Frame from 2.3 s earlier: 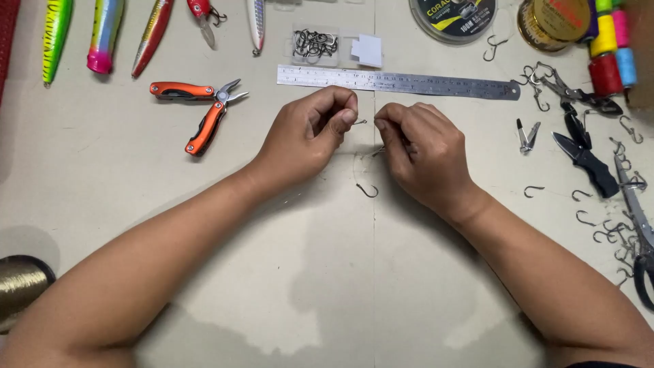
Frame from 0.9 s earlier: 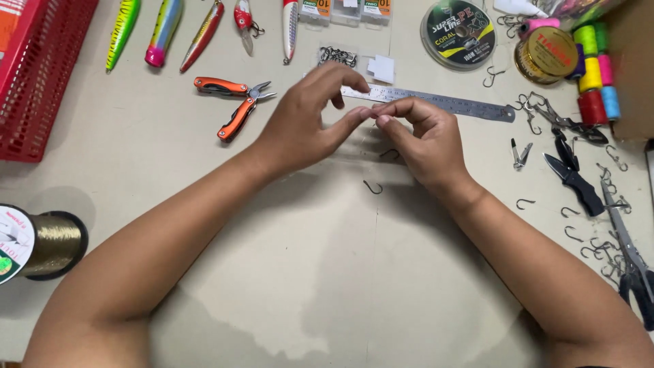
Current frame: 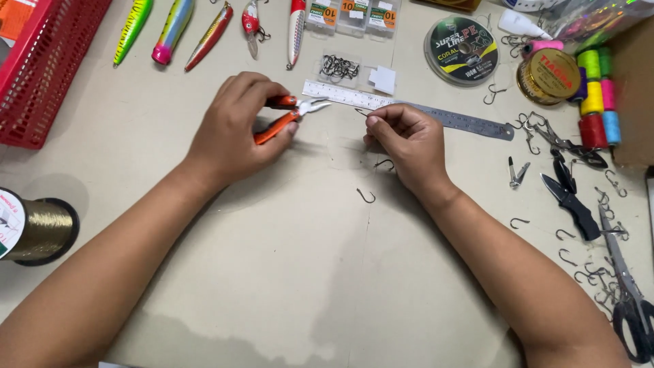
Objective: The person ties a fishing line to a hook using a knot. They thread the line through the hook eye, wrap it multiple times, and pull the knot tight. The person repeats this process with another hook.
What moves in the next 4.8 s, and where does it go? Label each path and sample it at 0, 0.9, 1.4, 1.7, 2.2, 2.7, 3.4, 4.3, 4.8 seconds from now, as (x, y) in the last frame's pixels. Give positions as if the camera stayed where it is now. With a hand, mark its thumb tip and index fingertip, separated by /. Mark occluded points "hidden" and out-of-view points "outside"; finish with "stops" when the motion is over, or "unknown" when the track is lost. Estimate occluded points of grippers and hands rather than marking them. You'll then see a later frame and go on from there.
orange-handled pliers: (289, 111) (319, 122) (313, 114) (314, 115) (315, 115) (298, 114) (238, 107) stops
black fishing hook: (362, 111) (353, 111) (351, 110) (350, 113) (351, 114) (354, 139) (357, 133) (357, 110) (354, 115)
thin clear fishing line: (368, 119) (360, 122) (354, 121) (352, 124) (352, 124) (357, 128) (363, 125) (368, 113) (354, 138)
left hand: (296, 126)/(287, 95) (322, 132)/(319, 107) (313, 120)/(308, 106) (316, 121)/(309, 107) (316, 122)/(311, 108) (300, 124)/(295, 104) (294, 135)/(294, 104) (352, 114)/(354, 105) (347, 114)/(351, 109)
right hand: (369, 122)/(367, 117) (362, 124)/(362, 120) (362, 127)/(357, 126) (359, 131)/(354, 129) (360, 131)/(354, 130) (363, 128)/(361, 133) (367, 125)/(365, 131) (383, 119)/(376, 116) (487, 77)/(488, 79)

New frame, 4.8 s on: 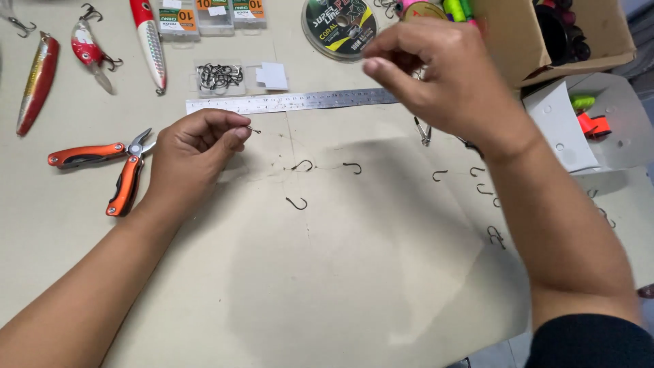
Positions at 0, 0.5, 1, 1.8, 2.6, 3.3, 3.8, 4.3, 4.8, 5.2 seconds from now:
metal nail clipper: (424, 132) (412, 109) (282, 108) (269, 124) (264, 128) (257, 132) (399, 91) (417, 152) stops
black fishing hook: (252, 130) (244, 138) (233, 147) (225, 153) (224, 155) (224, 155) (243, 146) (246, 148) (242, 151) (298, 90)
thin clear fishing line: (262, 153) (265, 157) (261, 157) (256, 153) (256, 155) (256, 156) (263, 161) (265, 162) (259, 149) (274, 147)
left hand: (244, 132)/(246, 123) (243, 133)/(246, 127) (242, 137)/(253, 134) (241, 139)/(250, 137) (240, 141)/(250, 140) (241, 140)/(251, 140) (243, 137)/(250, 137) (243, 137)/(247, 134) (248, 144)/(252, 138) (260, 170)/(264, 152)
right hand: (366, 60)/(368, 60) (410, 119)/(408, 92) (279, 117)/(273, 79) (269, 134)/(262, 97) (266, 134)/(261, 103) (261, 136)/(262, 111) (405, 103)/(392, 67) (383, 118)/(384, 105) (266, 147)/(270, 153) (314, 95)/(313, 96)

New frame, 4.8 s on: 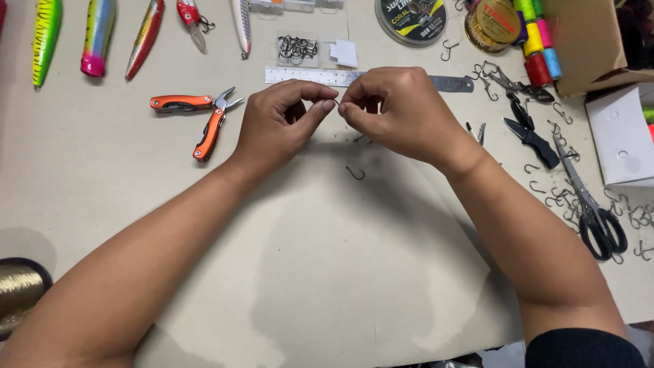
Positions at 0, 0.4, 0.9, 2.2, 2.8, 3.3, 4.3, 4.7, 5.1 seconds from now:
black fishing hook: (336, 102) (393, 52) (388, 50) (442, 99) (402, 109) stops
black fishing hook: (356, 174) (356, 174) (356, 174) (356, 174) (356, 174) (356, 174) (452, 167) (451, 167) (463, 170)
thin clear fishing line: (339, 109) (346, 113) (340, 87) (384, 107) (368, 110) (368, 105) (361, 111) (360, 110) (367, 112)
left hand: (330, 103)/(334, 99) (328, 135)/(334, 118) (325, 84)/(319, 98) (357, 110)/(361, 103) (344, 109)/(350, 103) (345, 107)/(345, 110) (333, 105)/(337, 103) (336, 102)/(337, 106) (340, 108)/(343, 105)
right hand: (346, 109)/(348, 115) (394, 66)/(394, 66) (383, 57)/(379, 63) (429, 106)/(421, 105) (425, 106)/(413, 89) (448, 102)/(439, 68) (468, 171)/(461, 166) (465, 173)/(458, 171) (488, 136)/(482, 134)

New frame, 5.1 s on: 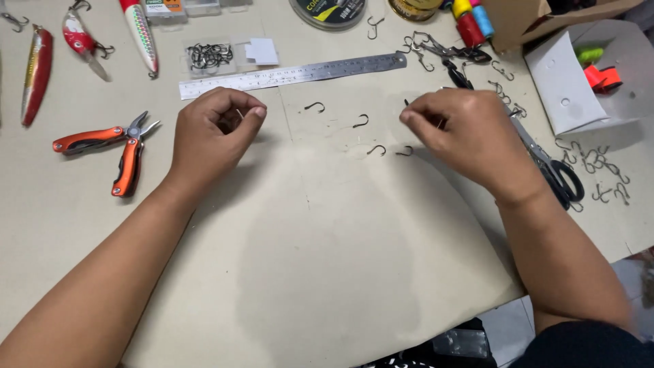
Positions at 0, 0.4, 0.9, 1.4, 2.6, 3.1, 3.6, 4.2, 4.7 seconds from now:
metal nail clipper: (408, 103) (408, 103) (408, 103) (410, 107) (263, 85) (262, 89) (261, 97) (263, 102) (258, 103)
thin clear fishing line: (286, 110) (272, 108) (273, 96) (280, 113) (247, 92) (245, 95) (245, 99) stops
left hand: (256, 112)/(259, 108) (261, 118)/(262, 122) (258, 112)/(256, 122) (254, 111)/(258, 109) (233, 98)/(243, 98) (233, 101)/(244, 102) (234, 104)/(245, 105) (235, 105)/(245, 106) (240, 105)/(247, 111)
right hand: (410, 113)/(405, 112) (273, 96)/(279, 109) (286, 76)/(283, 87) (412, 119)/(415, 97) (270, 99)/(286, 67) (269, 102)/(286, 73) (264, 113)/(279, 87) (269, 115)/(279, 94) (261, 111)/(271, 98)

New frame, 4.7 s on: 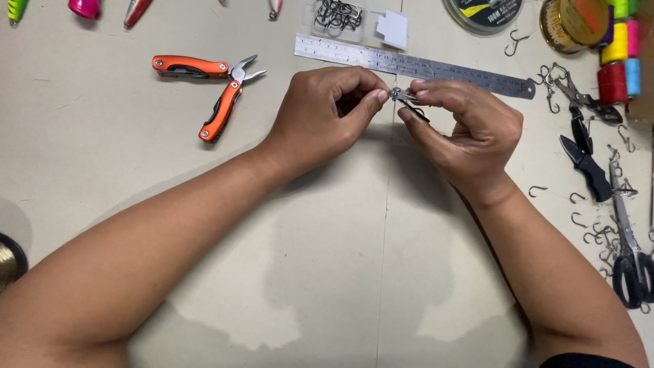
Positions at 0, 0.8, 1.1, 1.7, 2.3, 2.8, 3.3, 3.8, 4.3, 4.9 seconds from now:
metal nail clipper: (407, 100) (405, 102) (406, 102) (592, 81) (543, 156) stops
black fishing hook: (460, 173) (460, 173) (460, 173) (460, 173) (459, 165) (492, 159) hidden hidden hidden hidden
thin clear fishing line: (389, 94) (389, 95) (388, 95) (402, 99) (400, 100) (402, 128) (402, 129) (408, 137) (371, 142) (366, 168)
left hand: (381, 95)/(384, 102) (380, 96)/(383, 101) (380, 95)/(382, 104) (379, 94)/(381, 100) (370, 90)/(375, 90) (376, 106)/(381, 103) (382, 125)/(386, 120) (391, 158)/(388, 154) (354, 175)/(355, 170) (316, 198)/(325, 139)
right hand: (398, 108)/(420, 99) (396, 108)/(417, 103) (398, 105)/(415, 104) (583, 92)/(620, 35) (490, 178)/(477, 167) (525, 174)/(519, 158) (465, 139)/(460, 132) (449, 100)/(445, 94) (381, 104)/(379, 98) (428, 94)/(422, 88)

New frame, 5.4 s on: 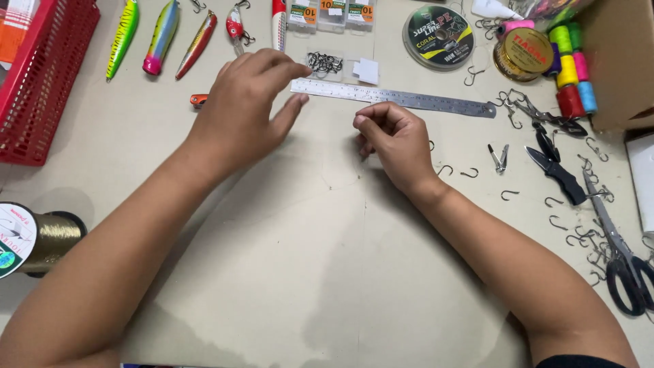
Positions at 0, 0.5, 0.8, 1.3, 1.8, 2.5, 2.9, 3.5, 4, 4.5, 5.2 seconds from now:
black fishing hook: hidden hidden hidden hidden (332, 51) (343, 102) (342, 109) (341, 107) (340, 109) (342, 113) (344, 114)
left hand: (302, 99)/(307, 72) (318, 56)/(325, 66) (331, 64)/(331, 65) (320, 50)/(320, 55) (319, 42)/(323, 46) (335, 113)/(338, 99) (331, 112)/(335, 103) (330, 108)/(333, 104) (332, 112)/(333, 110) (332, 117)/(333, 112) (333, 117)/(333, 111)

